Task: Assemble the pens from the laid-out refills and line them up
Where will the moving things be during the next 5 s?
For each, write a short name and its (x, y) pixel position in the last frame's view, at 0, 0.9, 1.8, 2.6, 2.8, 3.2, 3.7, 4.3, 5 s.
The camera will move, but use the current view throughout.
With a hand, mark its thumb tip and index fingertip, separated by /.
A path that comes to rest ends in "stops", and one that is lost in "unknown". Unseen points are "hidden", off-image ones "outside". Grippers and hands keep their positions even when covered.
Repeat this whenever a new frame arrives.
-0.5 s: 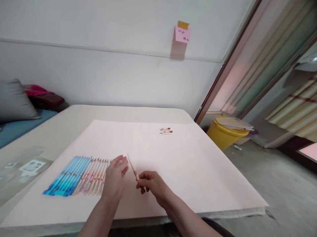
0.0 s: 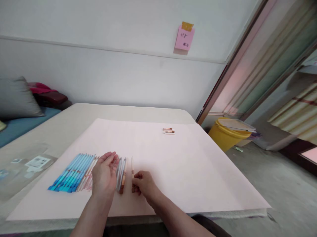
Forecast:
peach pen with brown end: (133, 175) (125, 176) stops
white pen refill: (168, 134) (168, 134) (168, 134) (168, 134) (168, 134) (165, 134) (165, 137) (157, 159) (152, 170)
left hand: (114, 155)/(110, 153) (113, 155)/(110, 153) (117, 156)/(115, 154) (153, 176)/(154, 178) (152, 175)/(154, 177) (153, 173)/(155, 176) (153, 172)/(155, 174) (157, 184)/(161, 185) (157, 190)/(159, 189)
right hand: (134, 183)/(134, 180) (127, 196)/(127, 187) (127, 193)/(129, 187) (162, 154)/(161, 154) (171, 141)/(172, 137) (170, 134)/(170, 131) (169, 136)/(168, 136) (164, 161)/(164, 161) (156, 165)/(159, 167)

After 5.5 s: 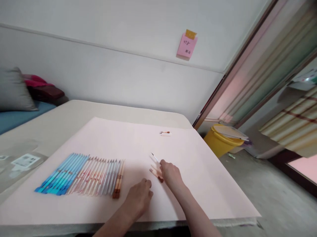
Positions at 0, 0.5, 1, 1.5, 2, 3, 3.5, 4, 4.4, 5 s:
white pen refill: (156, 159) (142, 174) (140, 174) (149, 182) (153, 187) (138, 182) (139, 185) (140, 187) (134, 174) (129, 166)
pale peach pen tip section: (154, 172) (154, 172) (154, 172) (155, 164) (153, 165) (142, 171) (140, 170) (138, 171) (129, 165) (120, 160)
peach pen barrel with brown end: (157, 170) (157, 170) (157, 170) (157, 170) (157, 170) (157, 170) (157, 170) (157, 170) (155, 172) (143, 177)
left hand: (149, 191)/(152, 189) (145, 172)/(144, 175) (143, 171)/(141, 173) (152, 177)/(151, 181) (156, 179)/(155, 184) (140, 169)/(140, 175) (142, 170)/(145, 173) (142, 171)/(142, 171) (131, 165)/(131, 163) (123, 159)/(123, 160)
right hand: (161, 168)/(162, 168) (150, 175)/(151, 178) (157, 172)/(159, 172) (155, 164)/(155, 163) (154, 165)/(154, 159) (142, 178)/(142, 171) (138, 181)/(139, 178) (141, 176)/(141, 180) (154, 174)/(156, 174) (146, 180)/(145, 183)

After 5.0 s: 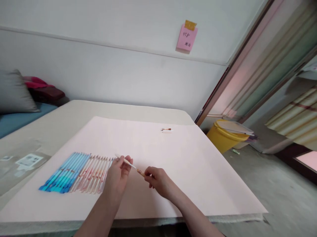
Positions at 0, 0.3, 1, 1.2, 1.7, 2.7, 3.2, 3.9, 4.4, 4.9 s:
pale peach pen tip section: (120, 157) (121, 157) (129, 159) stops
left hand: (123, 156)/(123, 157) (125, 156)/(124, 157) (134, 159)/(132, 161) (134, 159)/(132, 160) (135, 159)/(133, 160) (135, 159)/(135, 162) (134, 158)/(134, 160) (132, 158)/(131, 159) (133, 159)/(130, 156) (133, 159)/(131, 156)
right hand: (147, 177)/(146, 180) (146, 177)/(147, 180) (147, 175)/(148, 180) (148, 175)/(149, 179) (146, 176)/(146, 181) (143, 174)/(143, 182) (143, 175)/(143, 184) (142, 176)/(143, 187) (141, 175)/(140, 183) (141, 174)/(139, 182)

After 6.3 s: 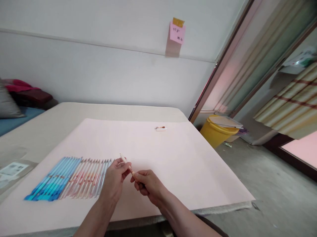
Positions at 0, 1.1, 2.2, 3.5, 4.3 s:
pale peach pen tip section: (124, 161) (119, 158) (124, 157) (118, 166) (118, 166)
peach pen barrel with brown end: (135, 176) (131, 174) (131, 176) (116, 184) (117, 185)
left hand: (130, 163)/(127, 159) (123, 160)/(122, 157) (128, 161)/(128, 157) (102, 157)/(99, 155) (104, 158)/(102, 155)
right hand: (134, 172)/(132, 181) (135, 186)/(132, 177) (134, 181)/(132, 176) (122, 187)/(119, 181) (121, 196)/(118, 186)

